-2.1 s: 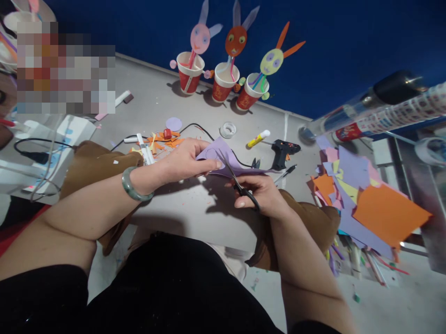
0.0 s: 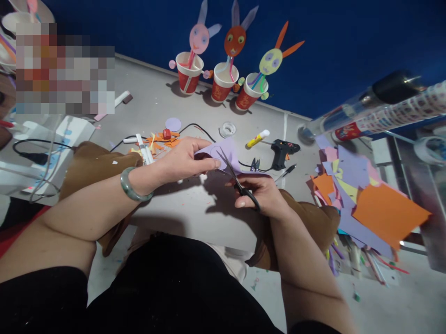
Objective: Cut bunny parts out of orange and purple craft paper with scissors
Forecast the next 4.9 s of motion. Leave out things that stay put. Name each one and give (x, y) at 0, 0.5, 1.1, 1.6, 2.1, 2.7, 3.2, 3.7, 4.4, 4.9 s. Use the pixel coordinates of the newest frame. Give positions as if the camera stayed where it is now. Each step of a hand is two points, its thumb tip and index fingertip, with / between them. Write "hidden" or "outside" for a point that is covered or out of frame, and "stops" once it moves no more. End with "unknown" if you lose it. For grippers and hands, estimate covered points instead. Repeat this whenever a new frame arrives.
black-handled scissors: (237, 184) (244, 173) (232, 179) stops
purple craft paper sheet: (224, 156) (246, 151) (227, 150) (226, 153) (226, 154) (230, 156) (231, 157) (232, 157) (230, 153) (230, 152)
left hand: (220, 166)/(207, 168) (216, 152)/(208, 147) (234, 164)/(216, 169) (228, 168)/(217, 173) (228, 168)/(215, 174) (225, 165)/(213, 170) (224, 167)/(214, 172) (223, 166)/(213, 172) (222, 162)/(211, 166) (221, 164)/(210, 169)
right hand: (231, 205)/(225, 189) (233, 186)/(230, 174) (219, 196)/(219, 181) (220, 199)/(220, 183) stops

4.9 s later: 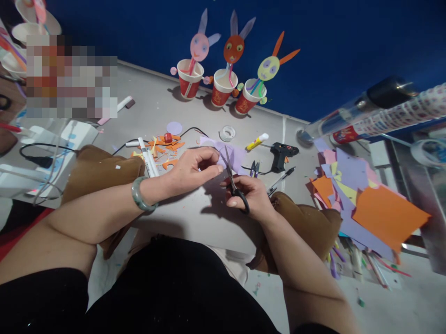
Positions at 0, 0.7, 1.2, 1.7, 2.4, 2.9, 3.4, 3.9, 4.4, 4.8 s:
purple craft paper sheet: (230, 156) (231, 156) (231, 156) (228, 153) (223, 149) (227, 155) (223, 153) (227, 155) (222, 148) (223, 147)

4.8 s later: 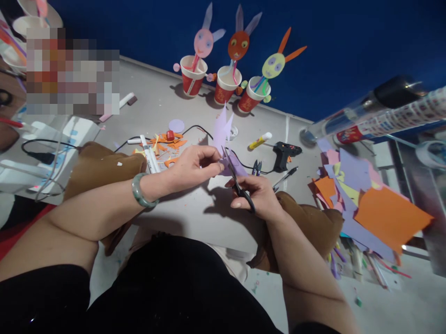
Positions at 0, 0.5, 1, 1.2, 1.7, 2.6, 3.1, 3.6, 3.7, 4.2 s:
purple craft paper sheet: (226, 146) (233, 151) (234, 154) (234, 154) (235, 157) (236, 163) stops

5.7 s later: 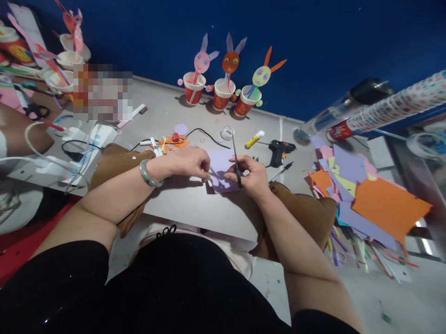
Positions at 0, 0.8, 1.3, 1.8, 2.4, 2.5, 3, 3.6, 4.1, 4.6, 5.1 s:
black-handled scissors: (237, 165) (234, 166) (231, 170) (221, 176) (218, 176) (217, 175) (221, 174) (225, 175) (264, 152) (265, 151) (270, 152)
purple craft paper sheet: (222, 169) (222, 169) (222, 173) (225, 164) (227, 164) (227, 164) (228, 163) (226, 161) (236, 160) (238, 158) (235, 156)
small purple paper cutout: (210, 173) hidden hidden hidden hidden hidden hidden hidden (203, 139) (197, 153) hidden
left hand: (206, 174)/(204, 172) (211, 181)/(211, 180) (219, 172)/(217, 171) (213, 170)/(217, 170) (218, 171)/(214, 171) (217, 169)/(214, 172) (218, 169)/(213, 172) (218, 170)/(217, 172) (202, 139)/(201, 140) (187, 163)/(191, 161) (219, 151)/(200, 151)
right hand: (220, 176)/(230, 163) (222, 170)/(228, 163) (220, 175)/(226, 166) (214, 184)/(220, 173) (212, 189)/(215, 175) (216, 186)/(215, 176) (217, 184)/(218, 176) (221, 182)/(222, 173) (239, 161)/(254, 150) (239, 162)/(255, 151) (243, 160)/(257, 150)

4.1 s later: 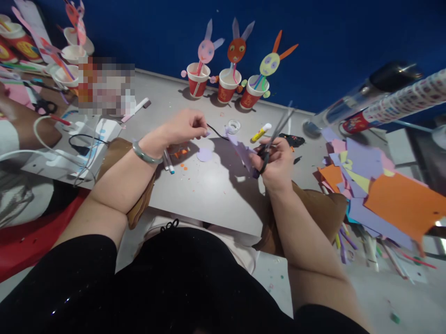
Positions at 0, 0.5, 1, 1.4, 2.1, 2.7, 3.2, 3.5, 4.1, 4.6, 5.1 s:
black-handled scissors: (270, 145) (272, 144) (278, 145) (289, 146) (289, 148) (275, 155) (277, 166) (272, 162) (257, 157) (240, 166) (243, 165)
purple craft paper sheet: (241, 153) (243, 152) (239, 149) (235, 130) (246, 143) (236, 145) (244, 150) (236, 156) (235, 152) (230, 143) (237, 146)
small purple paper cutout: (207, 133) (200, 147) hidden hidden hidden hidden hidden hidden hidden hidden hidden
left hand: (206, 133)/(205, 133) (190, 157)/(195, 156) (223, 144)/(204, 144) (240, 193)/(256, 166) (231, 148)/(223, 96) (223, 144)/(230, 147) (238, 170)/(244, 151) (240, 151)/(237, 146) (232, 133)/(220, 136) (229, 129)/(220, 131) (238, 143)/(225, 146)
right hand: (244, 155)/(261, 144) (244, 156)/(261, 144) (248, 153)/(263, 143) (262, 149)/(268, 142) (257, 152)/(274, 145) (248, 158)/(270, 145) (259, 160)/(270, 153) (255, 164)/(263, 154) (238, 168)/(249, 156) (225, 177)/(235, 172) (227, 175)/(237, 168)

